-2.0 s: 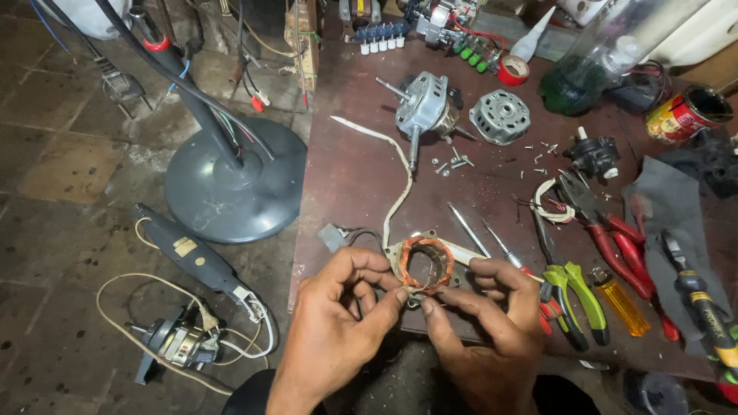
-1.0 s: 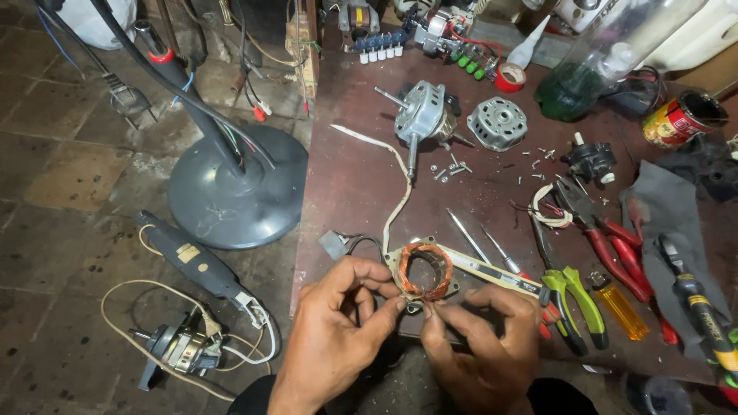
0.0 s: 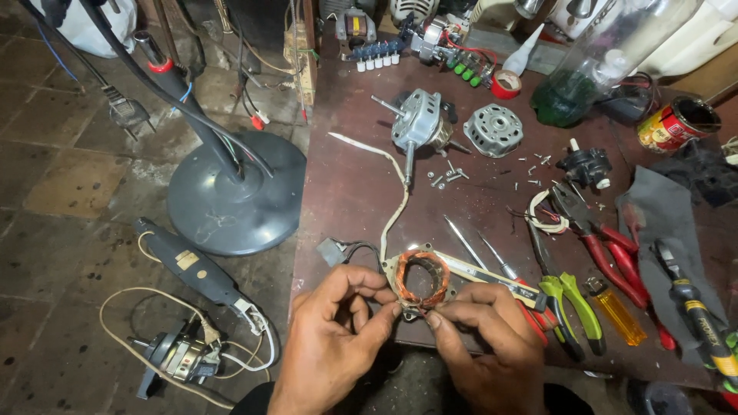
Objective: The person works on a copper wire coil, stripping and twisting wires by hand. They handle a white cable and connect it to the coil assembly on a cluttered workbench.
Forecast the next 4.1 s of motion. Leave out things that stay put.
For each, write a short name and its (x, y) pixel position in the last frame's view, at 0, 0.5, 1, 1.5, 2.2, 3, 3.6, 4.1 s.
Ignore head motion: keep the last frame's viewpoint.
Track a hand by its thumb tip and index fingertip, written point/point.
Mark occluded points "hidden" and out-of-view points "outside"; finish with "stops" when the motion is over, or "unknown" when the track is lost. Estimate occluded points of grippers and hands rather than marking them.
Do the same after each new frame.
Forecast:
left hand: (397, 305)/(385, 291) (394, 304)/(386, 294) (396, 302)/(391, 298) (396, 300)/(391, 296) (397, 302)/(389, 294) (397, 300)/(392, 295) (396, 297)/(391, 294) (396, 299)/(376, 273)
right hand: (435, 314)/(437, 313) (435, 318)/(442, 317) (441, 315)/(446, 319) (453, 317)/(450, 312) (435, 326)/(442, 329) (442, 321)/(439, 323) (450, 319)/(451, 320) (444, 327)/(451, 332)

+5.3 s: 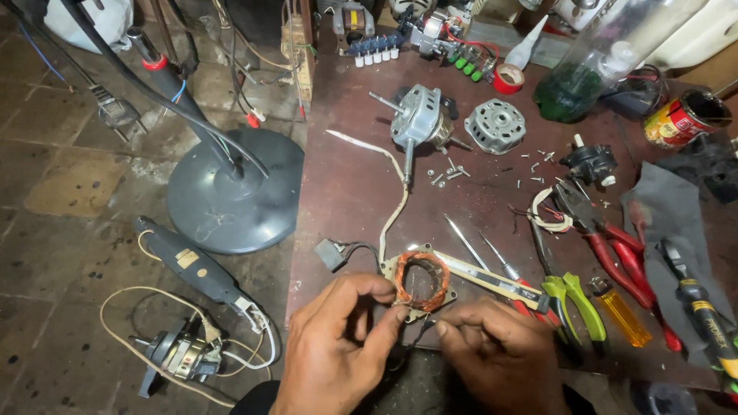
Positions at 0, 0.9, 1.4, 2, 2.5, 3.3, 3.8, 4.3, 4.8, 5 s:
white sleeved cable: (405, 193) (405, 193) (405, 193) (405, 193) (396, 202) (402, 209) (403, 222) (391, 239) (382, 244) (383, 245)
left hand: (397, 307)/(390, 296) (341, 281)/(339, 251) (360, 285)/(359, 258) (355, 287)/(360, 260) (319, 282)/(340, 266) (357, 328)/(380, 307) (346, 337)/(371, 324) (398, 356)/(400, 356) (414, 336)/(412, 336) (407, 335)/(416, 333)
right hand: (442, 324)/(444, 328) (439, 324)/(439, 326) (435, 347)/(459, 286) (446, 315)/(407, 218) (450, 315)/(430, 225) (465, 325)/(470, 236) (392, 347)/(401, 342) (417, 352)/(417, 352) (441, 339)/(443, 340) (447, 334)/(446, 338)

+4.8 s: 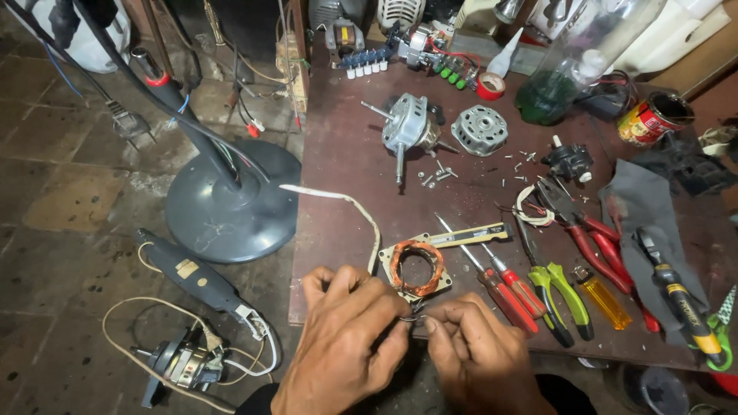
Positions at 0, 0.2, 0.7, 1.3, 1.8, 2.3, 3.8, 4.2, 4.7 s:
white sleeved cable: (377, 240) (378, 241) (380, 236) (377, 222) (379, 213) (383, 213) (365, 204) (374, 198) (387, 207)
cream utility knife: (461, 237) (461, 237) (461, 237) (461, 237) (482, 225) (499, 200) stops
long red-handled screwdriver: (484, 276) (484, 276) (484, 276) (484, 276) (484, 276) hidden (471, 296) (497, 237) (497, 237)
left hand: (408, 316)/(406, 317) (402, 315)/(410, 313) (411, 314)/(402, 324) (380, 323)/(383, 321) (376, 312)/(381, 312) (380, 309)/(384, 312) (375, 262)/(372, 273) (401, 260)/(398, 268) (415, 277)/(414, 287)
right hand: (434, 322)/(436, 323) (439, 316)/(439, 321) (427, 326)/(439, 315) (446, 296)/(449, 207) (509, 242)/(511, 242) (451, 298)/(423, 209) (461, 309)/(477, 295) (474, 278)/(478, 260) (425, 293)/(426, 269)

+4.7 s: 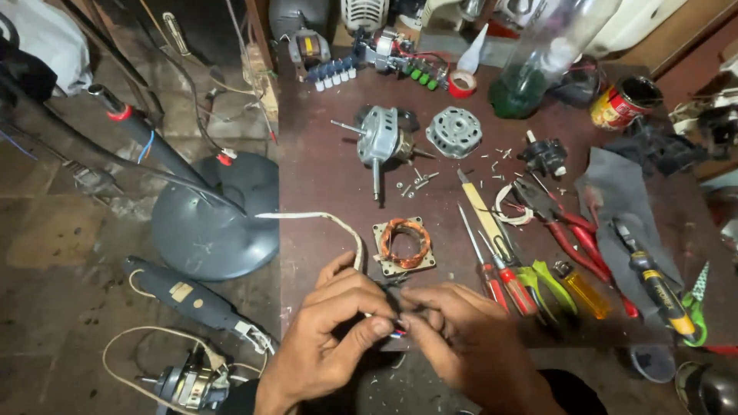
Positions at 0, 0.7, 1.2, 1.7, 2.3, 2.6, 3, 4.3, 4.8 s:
white sleeved cable: (359, 246) (339, 241) (337, 240) (331, 235) stops
left hand: (389, 322)/(391, 327) (386, 304)/(385, 308) (393, 290)/(391, 290) (390, 272)/(390, 278) (388, 274)/(388, 282) (388, 275)/(389, 281) (390, 274)/(390, 279) (392, 272)/(393, 276) (389, 271)/(394, 272)
right hand: (407, 319)/(406, 295) (414, 318)/(419, 287) (418, 293)/(414, 291) (424, 278)/(428, 266) (415, 272)/(421, 267) (420, 274)/(423, 269) (423, 270)/(418, 270) (414, 276)/(415, 268) (412, 276)/(413, 285)

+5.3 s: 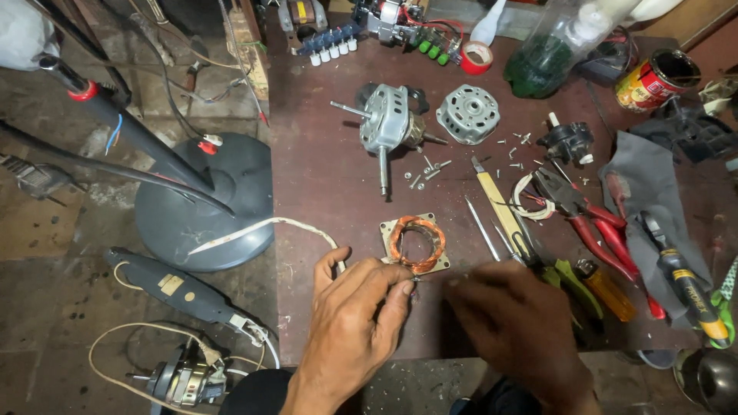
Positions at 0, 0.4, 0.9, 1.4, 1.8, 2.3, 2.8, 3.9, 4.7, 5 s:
right hand: (455, 302)/(449, 289) (436, 282)/(461, 305) (440, 279)/(479, 312) (439, 287)/(447, 289) (430, 292)/(430, 292) (449, 301)/(446, 280) (445, 293)/(442, 289) (445, 303)/(444, 285) (442, 286)/(430, 287) (440, 280)/(438, 283)

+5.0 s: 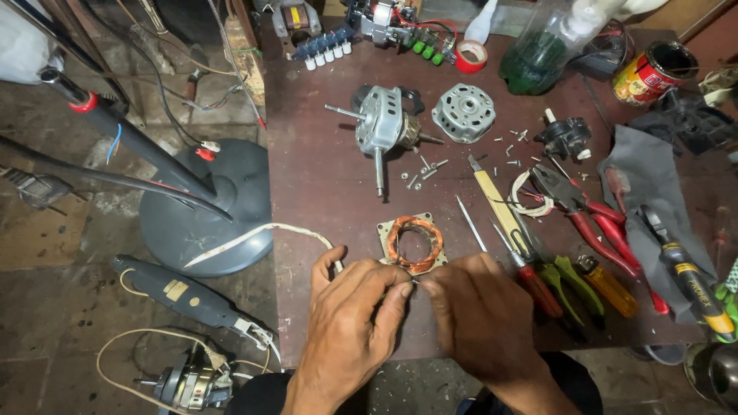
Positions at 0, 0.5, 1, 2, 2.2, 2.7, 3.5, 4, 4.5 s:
right hand: (434, 279)/(433, 282) (451, 276)/(439, 275) (422, 290)/(420, 278) (424, 290)/(423, 286) (423, 292)/(421, 283) (424, 297)/(426, 281) (430, 292)/(423, 285) (424, 283)/(422, 287) (422, 288)/(421, 286)

